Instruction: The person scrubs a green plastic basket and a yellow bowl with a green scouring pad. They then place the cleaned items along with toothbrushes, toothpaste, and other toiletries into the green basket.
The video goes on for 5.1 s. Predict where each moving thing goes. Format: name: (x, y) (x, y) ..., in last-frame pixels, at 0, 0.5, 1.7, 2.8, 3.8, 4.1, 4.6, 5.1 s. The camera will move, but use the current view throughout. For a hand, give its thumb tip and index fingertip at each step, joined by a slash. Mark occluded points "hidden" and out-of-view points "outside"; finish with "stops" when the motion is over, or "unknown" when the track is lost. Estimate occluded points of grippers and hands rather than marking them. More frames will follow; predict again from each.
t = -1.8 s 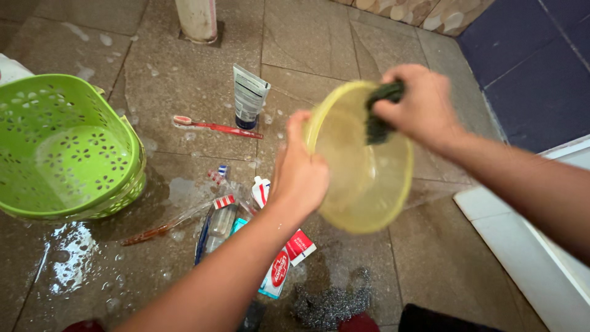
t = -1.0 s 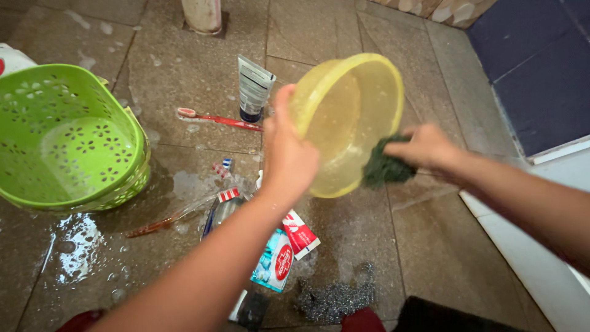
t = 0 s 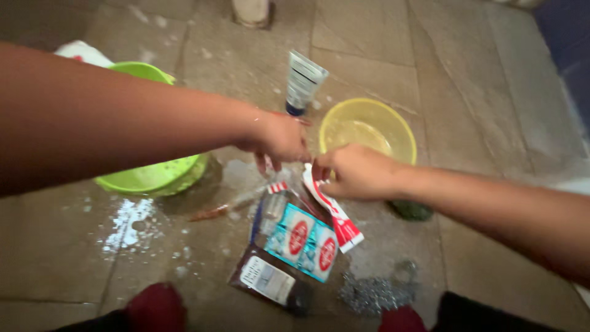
green plastic basket: (147, 148) (147, 148) (194, 142) (185, 142) stops
pair of clear toothbrushes with red bristles: (242, 200) (242, 200) (246, 214) (158, 145) (144, 158) (131, 138) (122, 133) (117, 131)
small clear bottle: (273, 212) (273, 212) (273, 212) hidden (289, 174) (308, 103) (167, 168) (155, 164)
left hand: (307, 161)/(302, 156) (217, 153)/(223, 131) (149, 202)/(191, 202) (194, 146)/(194, 119) (166, 139)/(163, 132) (155, 123)/(151, 116) (152, 124)/(147, 116) (147, 120)/(141, 104)
right hand: (327, 187)/(322, 178) (284, 196)/(301, 178) (256, 198)/(267, 194) (171, 105)/(173, 111) (287, 189)/(305, 180) (314, 122)/(323, 110) (172, 187)/(168, 157) (291, 124)/(294, 126)

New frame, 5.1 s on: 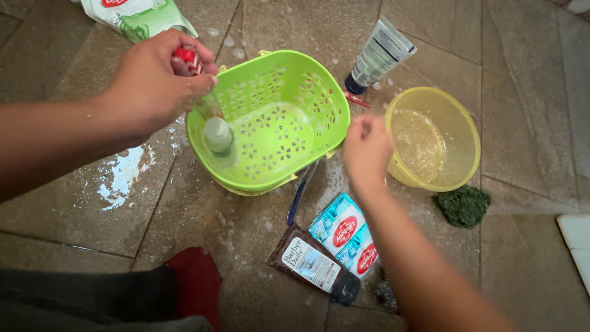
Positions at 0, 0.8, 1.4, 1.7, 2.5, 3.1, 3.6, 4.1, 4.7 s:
pair of clear toothbrushes with red bristles: (201, 92) (202, 88) (207, 73) (210, 77) (219, 105) (212, 98) (214, 92) (220, 88) (229, 81)
red toothbrush: (356, 100) (356, 100) (346, 80) (343, 72) (213, 107) (226, 107) (238, 105) stops
blue toothbrush: (302, 184) (335, 163) (350, 97) (357, 67) (201, 89) (241, 116) (242, 110) (225, 104) (225, 104)
grey tube with dark cap: (379, 54) (379, 54) (379, 54) (379, 54) (379, 54) (378, 54) (307, 45) (248, 98) (251, 102)
white and red toothpaste tube: (385, 193) (385, 193) (385, 193) (385, 193) (385, 193) (385, 193) (385, 193) (381, 183) (377, 173)
left hand: (213, 81)/(209, 61) (204, 67)/(191, 36) (203, 71)/(189, 42) (204, 71)/(191, 40) (220, 88)/(221, 39) (205, 80)/(212, 71) (196, 114)/(203, 81) (207, 108)/(203, 83) (222, 96)/(220, 71)
right hand: (359, 114)/(360, 115) (330, 157)/(344, 151) (341, 109)/(347, 102) (359, 96)/(368, 92) (222, 122)/(224, 108) (394, 58)/(399, 52) (331, 33)/(336, 33) (272, 104)/(265, 71) (370, 165)/(377, 155)

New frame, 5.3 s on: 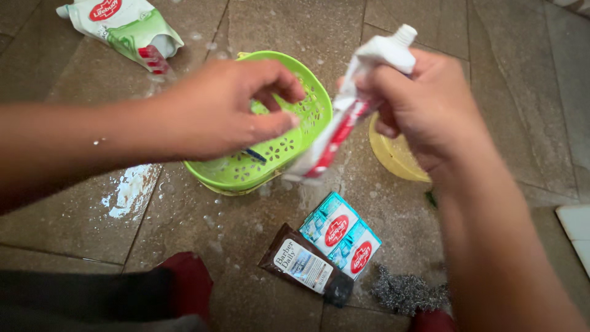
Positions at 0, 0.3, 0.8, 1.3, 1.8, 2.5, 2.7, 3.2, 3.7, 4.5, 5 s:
white and red toothpaste tube: (348, 111) (298, 131) (300, 141) (303, 154) (303, 140) (293, 120) (274, 127) (275, 128) (272, 123) (267, 136) (326, 88)
left hand: (289, 122)/(291, 101) (299, 157)/(296, 152) (297, 139)/(290, 158) (304, 167)/(298, 178) (298, 135)/(306, 153) (295, 92)/(286, 88) (291, 78)/(279, 79) (284, 111)/(291, 110) (277, 118)/(279, 126) (287, 165)/(281, 175) (273, 196)/(276, 188)
right hand: (367, 83)/(360, 79) (323, 84)/(315, 96) (331, 85)/(324, 115) (333, 89)/(333, 108) (333, 70)/(332, 93) (306, 86)/(304, 76) (288, 88)/(285, 91) (296, 86)/(295, 91) (294, 97)/(296, 101) (284, 108)/(286, 105) (375, 20)/(374, 32)

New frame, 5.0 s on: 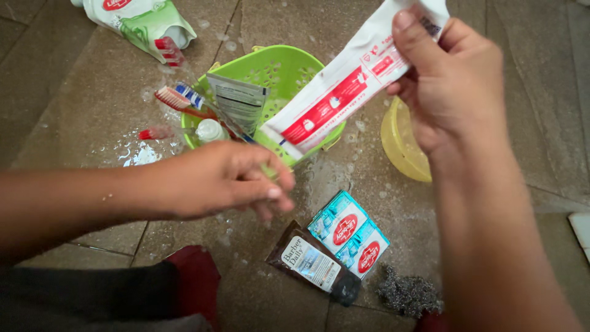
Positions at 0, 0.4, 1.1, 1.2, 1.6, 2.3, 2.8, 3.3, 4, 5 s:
white and red toothpaste tube: (352, 81) (338, 47) (326, 101) (333, 111) (340, 127) (297, 75) (239, 142) (234, 158) stops
turquoise Lifebuoy sachets: (348, 234) (348, 234) (348, 234) (348, 234) (348, 234) (348, 234) (348, 234) (348, 234) (381, 160) (303, 82)
left hand: (283, 191)/(285, 183) (280, 146)/(231, 70) (314, 170)/(310, 141) (327, 171)/(324, 142) (324, 188)/(316, 158) (264, 98)/(259, 58) (238, 173)/(254, 120) (240, 186)/(238, 159) (286, 146)/(281, 132) (275, 71)/(274, 65)
right hand: (398, 14)/(395, 27) (388, 20)/(380, 29) (374, 8)/(344, 12) (380, 12)/(359, 19) (388, 42)/(375, 55) (281, 59)/(286, 43) (241, 179)/(240, 138) (353, 218)/(379, 181) (387, 171)/(382, 159) (312, 80)/(313, 58)

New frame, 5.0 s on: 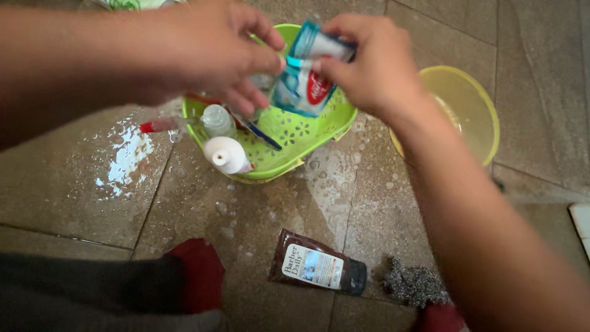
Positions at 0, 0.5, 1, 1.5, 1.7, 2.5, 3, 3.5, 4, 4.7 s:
turquoise Lifebuoy sachets: (309, 74) (249, 143) (254, 135) stops
white and green Lifebuoy refill pouch: (138, 4) (138, 4) (163, 8) outside (209, 1) (227, 4) outside (389, 17) (302, 57) (328, 14)
left hand: (276, 61)/(275, 55) (135, 12)/(139, 25) (144, 31)/(156, 38) (199, 64)/(197, 64) (199, 77)/(209, 69) (206, 55)/(201, 45) (270, 13)/outside (309, 58)/(310, 5) (283, 91)/(273, 32) (269, 63)/(268, 15)
right hand: (315, 72)/(317, 48) (263, 147)/(248, 139) (265, 109)/(259, 102) (267, 70)/(264, 63) (275, 70)/(272, 63) (308, 78)/(304, 72) outside (425, 16)/(418, 17) (320, 98)/(320, 85) (416, 247)/(430, 233)

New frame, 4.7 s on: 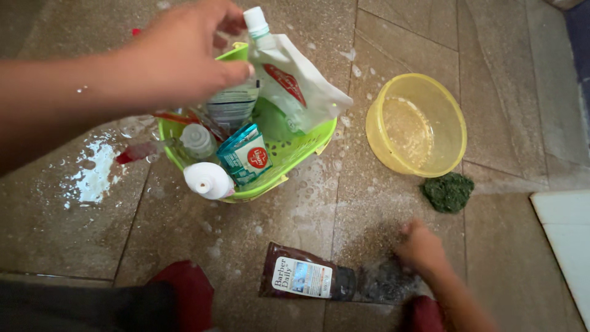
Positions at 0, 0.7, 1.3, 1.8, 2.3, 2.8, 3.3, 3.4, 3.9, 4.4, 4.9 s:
green scouring pad: (447, 192) (447, 192) (447, 192) (447, 192) (447, 192) (447, 192) (385, 218) (364, 199) (357, 198) (181, 166) (284, 78)
green plastic basket: (249, 124) (246, 90) (279, 38) (269, 43) stops
blue water dipper: hidden hidden hidden outside (160, 99) (165, 101) (180, 123) (183, 134) (159, 111) (175, 140) (185, 153)
steel wool scrubber: (392, 275) (359, 287) (359, 287) (359, 287) (359, 287) (359, 287) (369, 274) (353, 275) (293, 173) (332, 199) (364, 220)
left hand: (251, 68)/(247, 19) (112, 204)/(102, 187) (55, 191)/(43, 177) outside (195, 214)/(215, 214) (220, 224)/(254, 171) (246, 199)/(241, 160) (241, 174)/(240, 156) (213, 176)/(201, 167) (195, 235)/(169, 216) (248, 65)/(267, 48)
right hand: (395, 241)/(407, 227) (287, 116)/(274, 115) (298, 53)/(291, 60) (239, 87)/(239, 90) (255, 129)/(252, 124) (375, 257)/(390, 229) (382, 215)/(384, 195) (359, 206)/(360, 185) (364, 195)/(348, 182) (186, 157)/(178, 140) (299, 57)/(293, 39)

